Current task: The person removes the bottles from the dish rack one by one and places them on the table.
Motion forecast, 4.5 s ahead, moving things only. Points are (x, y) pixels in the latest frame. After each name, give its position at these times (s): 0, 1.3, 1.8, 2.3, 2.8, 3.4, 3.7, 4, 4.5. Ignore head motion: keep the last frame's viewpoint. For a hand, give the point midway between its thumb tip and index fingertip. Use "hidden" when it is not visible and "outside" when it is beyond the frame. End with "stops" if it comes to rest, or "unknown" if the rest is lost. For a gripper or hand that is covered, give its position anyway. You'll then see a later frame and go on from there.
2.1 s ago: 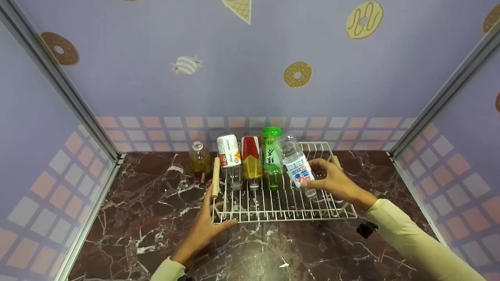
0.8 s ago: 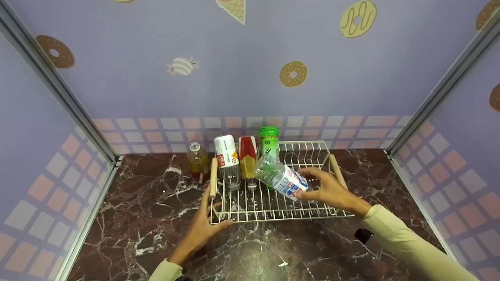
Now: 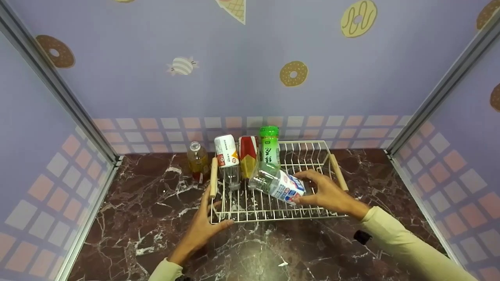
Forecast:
clear bottle with blue and white label: (281, 185) (279, 194) (277, 196) (277, 197) (276, 199) (273, 205) (273, 207) (272, 209) (272, 211)
left hand: (219, 199) (217, 192) (227, 194) (238, 196) (245, 200) (257, 204) (262, 206) (263, 207) (265, 211)
right hand: (291, 187) (290, 190) (289, 193) (289, 194) (287, 195) (286, 200) (284, 202) (282, 205) (280, 209)

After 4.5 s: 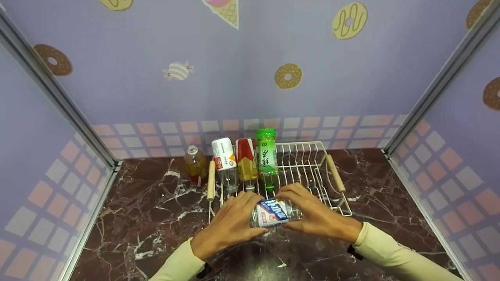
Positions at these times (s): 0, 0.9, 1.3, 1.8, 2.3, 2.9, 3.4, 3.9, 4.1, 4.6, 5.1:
clear bottle with blue and white label: (269, 212) (262, 212) (249, 207) (234, 202) (215, 198) (191, 190) (174, 187) (169, 183) stops
left hand: (262, 212) (255, 211) (244, 204) (231, 199) (212, 197) (187, 191) (171, 188) (167, 184) stops
right hand: (276, 210) (275, 206) (277, 201) (281, 197) (282, 197) (282, 197) (282, 197) (284, 197) stops

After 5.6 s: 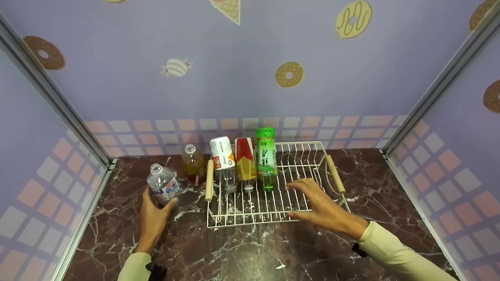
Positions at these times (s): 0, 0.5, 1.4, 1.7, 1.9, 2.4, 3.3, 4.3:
left hand: (161, 188) (162, 199) (176, 207) (184, 207) (189, 206) (198, 202) (214, 202) (215, 201)
right hand: (285, 196) (286, 195) (290, 191) (291, 190) (292, 189) (295, 185) (295, 185) (292, 178)

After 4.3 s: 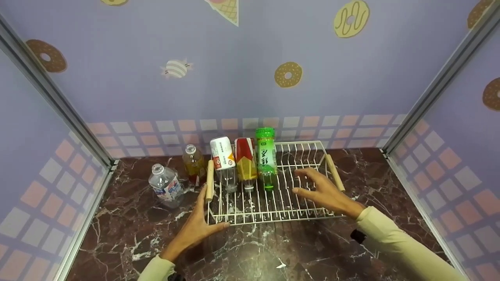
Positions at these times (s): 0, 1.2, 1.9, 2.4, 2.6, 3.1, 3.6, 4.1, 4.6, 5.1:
green tea bottle: (266, 159) (266, 159) (266, 159) (266, 159) (266, 159) (266, 159) (266, 159) (266, 158) (269, 156) (277, 156)
right hand: (292, 178) (284, 163) (279, 161) (275, 160) (273, 160) (270, 159) (269, 157) (268, 158) (270, 155) (280, 156)

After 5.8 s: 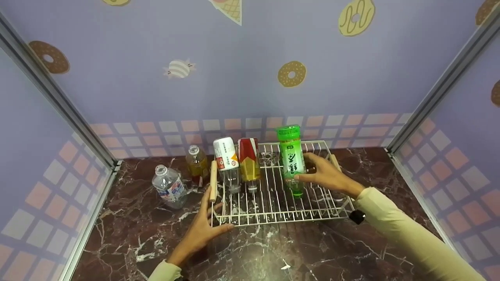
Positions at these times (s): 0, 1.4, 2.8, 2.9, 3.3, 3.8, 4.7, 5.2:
green tea bottle: (292, 160) (291, 165) (286, 184) (287, 185) (288, 189) (288, 194) (277, 215) (274, 223)
left hand: (218, 201) (218, 201) (218, 201) (218, 201) (217, 199) (215, 199) (245, 213) (255, 223)
right hand: (295, 162) (298, 168) (297, 174) (297, 175) (299, 178) (299, 183) (290, 201) (286, 210)

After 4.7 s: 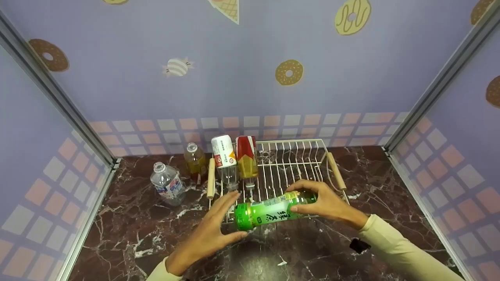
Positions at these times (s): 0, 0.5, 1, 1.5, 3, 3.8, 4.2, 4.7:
green tea bottle: (273, 211) (270, 219) (267, 227) (265, 232) (248, 228) (219, 216) (202, 211) (187, 206)
left hand: (241, 209) (252, 219) (255, 226) (259, 231) (240, 230) (215, 220) (200, 213) (188, 205)
right hand: (287, 198) (283, 206) (277, 215) (274, 222) (278, 213) (286, 210) stops

